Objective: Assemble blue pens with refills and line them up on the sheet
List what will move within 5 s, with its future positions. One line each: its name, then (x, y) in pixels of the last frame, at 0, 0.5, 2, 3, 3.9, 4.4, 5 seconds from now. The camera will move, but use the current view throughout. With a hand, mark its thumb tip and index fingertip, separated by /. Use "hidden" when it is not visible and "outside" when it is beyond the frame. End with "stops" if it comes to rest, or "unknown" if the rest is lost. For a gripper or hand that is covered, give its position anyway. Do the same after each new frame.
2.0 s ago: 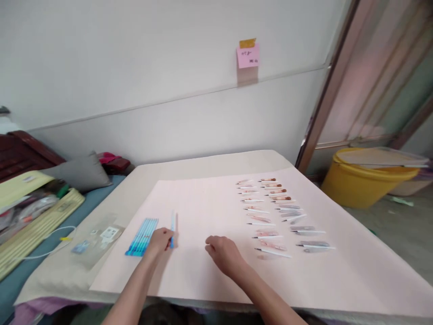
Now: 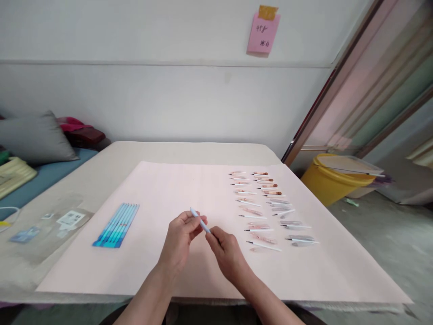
blue pen: (205, 227) (203, 230) (195, 220) (201, 220) (194, 222) (219, 241) (212, 232)
left hand: (199, 216)/(200, 215) (199, 215)/(199, 215) (174, 209)/(173, 210) (195, 218)/(194, 218) (192, 217)/(189, 217) (219, 235)/(220, 233) (211, 226)/(212, 225)
right hand: (209, 233)/(213, 245) (208, 236)/(213, 248) (216, 229)/(209, 227) (218, 223)/(213, 221) (215, 230)/(211, 228) (218, 225)/(215, 229) (221, 220)/(211, 222)

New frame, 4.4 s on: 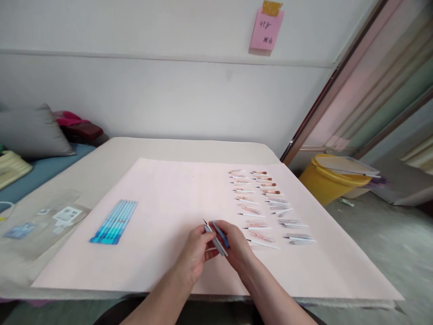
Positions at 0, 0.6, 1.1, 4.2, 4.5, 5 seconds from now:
blue pen: (218, 238) (211, 229) (204, 225) (204, 170) stops
blue pen: (127, 222) (127, 222) (127, 222) (127, 222) (127, 222) (131, 231)
left hand: (217, 233)/(218, 230) (210, 223)/(211, 222) (204, 221)/(202, 223) (201, 183)/(201, 179) (171, 208)/(166, 195) (156, 213)/(153, 207)
right hand: (217, 223)/(213, 226) (220, 218)/(210, 219) (210, 226)/(208, 223) (208, 224)/(209, 224) (212, 231)/(207, 230) (212, 231)/(207, 232)

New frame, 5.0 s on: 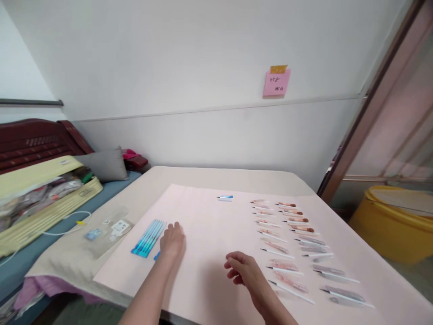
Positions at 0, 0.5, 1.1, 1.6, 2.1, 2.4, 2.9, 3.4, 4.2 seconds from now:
blue pen: (161, 249) (228, 256) (225, 244) (223, 247) (223, 245) (216, 243) (220, 244) (228, 243) (239, 262)
left hand: (183, 235)/(180, 229) (223, 240)/(222, 240) (223, 236)/(224, 232) (222, 235)/(224, 239) (221, 235)/(223, 233) (208, 226)/(207, 228) (213, 230)/(212, 231) (200, 226)/(198, 227) (229, 247)/(229, 247)
right hand: (230, 260)/(226, 261) (235, 249)/(227, 258) (230, 256)/(229, 265) (229, 258)/(229, 267) (231, 257)/(230, 267) (230, 256)/(223, 257) (232, 255)/(232, 263) (241, 252)/(243, 263) (244, 249)/(240, 249)

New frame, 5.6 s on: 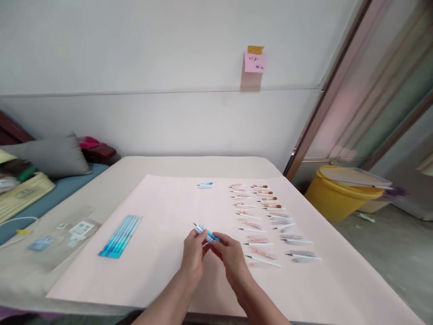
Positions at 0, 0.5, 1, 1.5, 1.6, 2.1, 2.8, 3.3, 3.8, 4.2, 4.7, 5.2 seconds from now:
blue pen: (207, 235) (207, 236) (209, 233) (207, 236) (207, 236) (202, 239) (202, 239) (201, 239) (203, 238) (206, 235) (200, 228) (196, 225)
left hand: (209, 230)/(207, 231) (209, 233)/(209, 235) (169, 224)/(167, 224) (172, 221)/(173, 224) (174, 220)/(174, 223) (188, 225)/(189, 226) (194, 230)/(191, 235) (188, 221)/(190, 224) (199, 229)/(199, 233) (200, 227)/(198, 230) (193, 223)/(192, 225) (190, 221)/(188, 222)
right hand: (211, 240)/(210, 234) (210, 241)/(209, 235) (214, 237)/(214, 233) (212, 240)/(211, 234) (212, 240)/(211, 235) (207, 244)/(205, 239) (208, 245)/(206, 241) (208, 243)/(207, 239) (213, 234)/(209, 235) (221, 230)/(217, 231) (218, 238)/(221, 229) (218, 236)/(221, 233)

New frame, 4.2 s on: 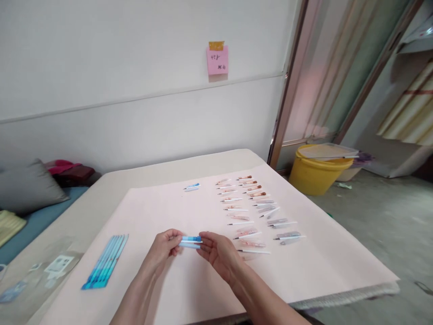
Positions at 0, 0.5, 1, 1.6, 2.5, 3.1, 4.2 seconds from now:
blue pen: (191, 241) (184, 236) (178, 234) (183, 234) (184, 232) (188, 207) hidden
left hand: (184, 235)/(184, 238) (176, 232)/(176, 234) (172, 231)/(172, 232) (179, 231)/(178, 233) (179, 229)/(178, 230) (183, 209)/(181, 211) unknown
right hand: (204, 233)/(202, 234) (203, 242)/(206, 231) (203, 240)/(205, 236) (202, 236)/(204, 226) (207, 237)/(204, 233) (200, 246)/(195, 243) (197, 247)/(194, 245)

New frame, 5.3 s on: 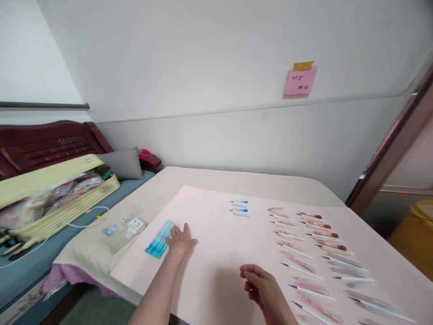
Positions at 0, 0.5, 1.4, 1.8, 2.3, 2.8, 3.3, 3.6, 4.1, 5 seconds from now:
light blue pen: (166, 241) (181, 241) (239, 253) (243, 254) (241, 257) (240, 256) (233, 253) (229, 249) (229, 246) (240, 262)
left hand: (195, 240)/(187, 226) (196, 243)/(194, 239) (241, 247)/(241, 247) (241, 243)/(243, 246) (242, 247)/(241, 243) (241, 245)/(239, 237) (231, 235)/(228, 245) (221, 228)/(219, 237) (215, 226)/(213, 230) (240, 248)/(236, 253)
right hand: (245, 273)/(243, 272) (247, 274)/(244, 273) (246, 267)/(248, 281) (248, 265)/(251, 281) (248, 266)/(254, 282) (248, 270)/(250, 279) (248, 271)/(244, 267) (250, 273)/(243, 263) (253, 272)/(244, 260) (257, 275)/(247, 269)

